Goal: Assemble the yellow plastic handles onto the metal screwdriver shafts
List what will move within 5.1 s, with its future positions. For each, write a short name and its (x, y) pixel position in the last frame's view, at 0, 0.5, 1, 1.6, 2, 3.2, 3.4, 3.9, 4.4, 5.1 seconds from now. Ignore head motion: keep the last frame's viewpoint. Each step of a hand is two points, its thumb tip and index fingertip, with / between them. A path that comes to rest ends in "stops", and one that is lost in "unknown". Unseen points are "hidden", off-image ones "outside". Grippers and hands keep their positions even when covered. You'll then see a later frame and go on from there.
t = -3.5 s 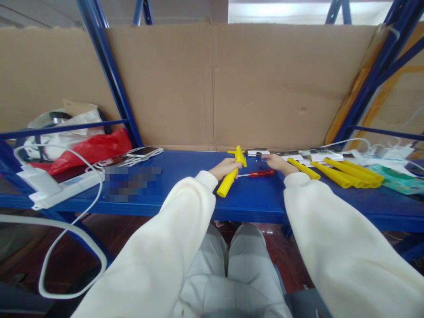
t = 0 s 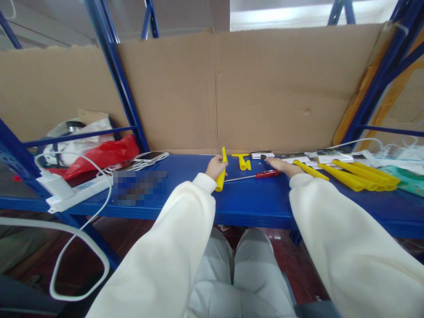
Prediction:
red-handled screwdriver: (257, 176) (257, 176) (257, 176) (255, 176) (256, 166) (258, 160) stops
right hand: (262, 158)/(263, 160) (265, 159)/(263, 162) (267, 162)/(263, 162) (259, 178)/(259, 176) (263, 168)/(264, 165) (264, 163)/(264, 161) (264, 163)/(264, 161) (264, 163)/(265, 161) (267, 163)/(267, 161) (270, 164)/(269, 164)

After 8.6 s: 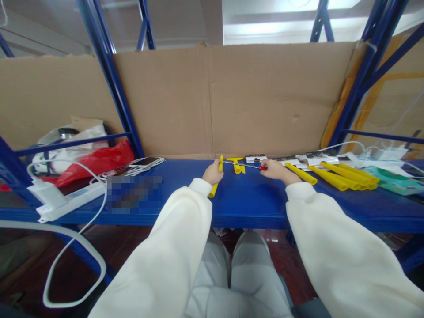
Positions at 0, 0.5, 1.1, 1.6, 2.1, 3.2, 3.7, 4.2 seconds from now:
yellow T-headed plastic scraper handle: (217, 178) (217, 177) (217, 177) (217, 177) (217, 178) (222, 178) (229, 180) (229, 180)
red-handled screwdriver: (254, 167) (254, 167) (255, 167) (255, 167) (255, 167) (250, 179) stops
left hand: (221, 171)/(222, 162) (222, 172)/(222, 162) (221, 172)/(223, 163) (222, 172)/(223, 162) (222, 172)/(223, 163) (228, 172)/(232, 160) (235, 174)/(241, 163) (235, 175)/(242, 163)
right hand: (262, 171)/(260, 170) (262, 172)/(261, 170) (262, 171)/(261, 171) (263, 172)/(261, 171) (263, 171)/(262, 171) (251, 178)/(249, 176) (240, 166)/(244, 166) (240, 166)/(246, 167)

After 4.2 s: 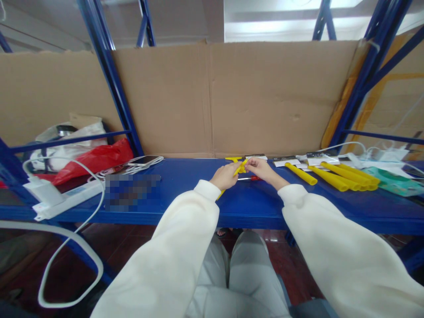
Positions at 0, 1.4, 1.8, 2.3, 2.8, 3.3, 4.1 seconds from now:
yellow T-headed plastic scraper handle: (229, 179) (226, 177) (226, 178) (226, 178) (227, 178) (225, 177) (249, 170)
left hand: (235, 174)/(242, 163) (232, 171)/(235, 159) (232, 171)/(234, 159) (232, 171)/(235, 158) (232, 171)/(236, 159) (231, 170)/(234, 158) (255, 163)/(255, 157)

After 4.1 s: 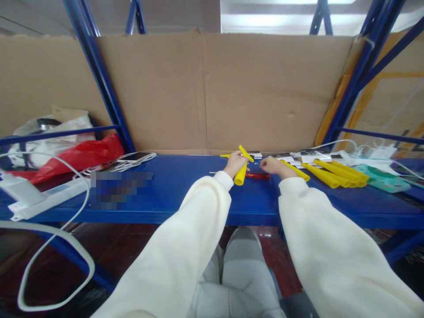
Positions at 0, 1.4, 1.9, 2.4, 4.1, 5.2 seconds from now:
yellow T-headed plastic scraper handle: (242, 168) (216, 165) stops
left hand: (248, 160)/(248, 154) (218, 162)/(229, 149) unknown

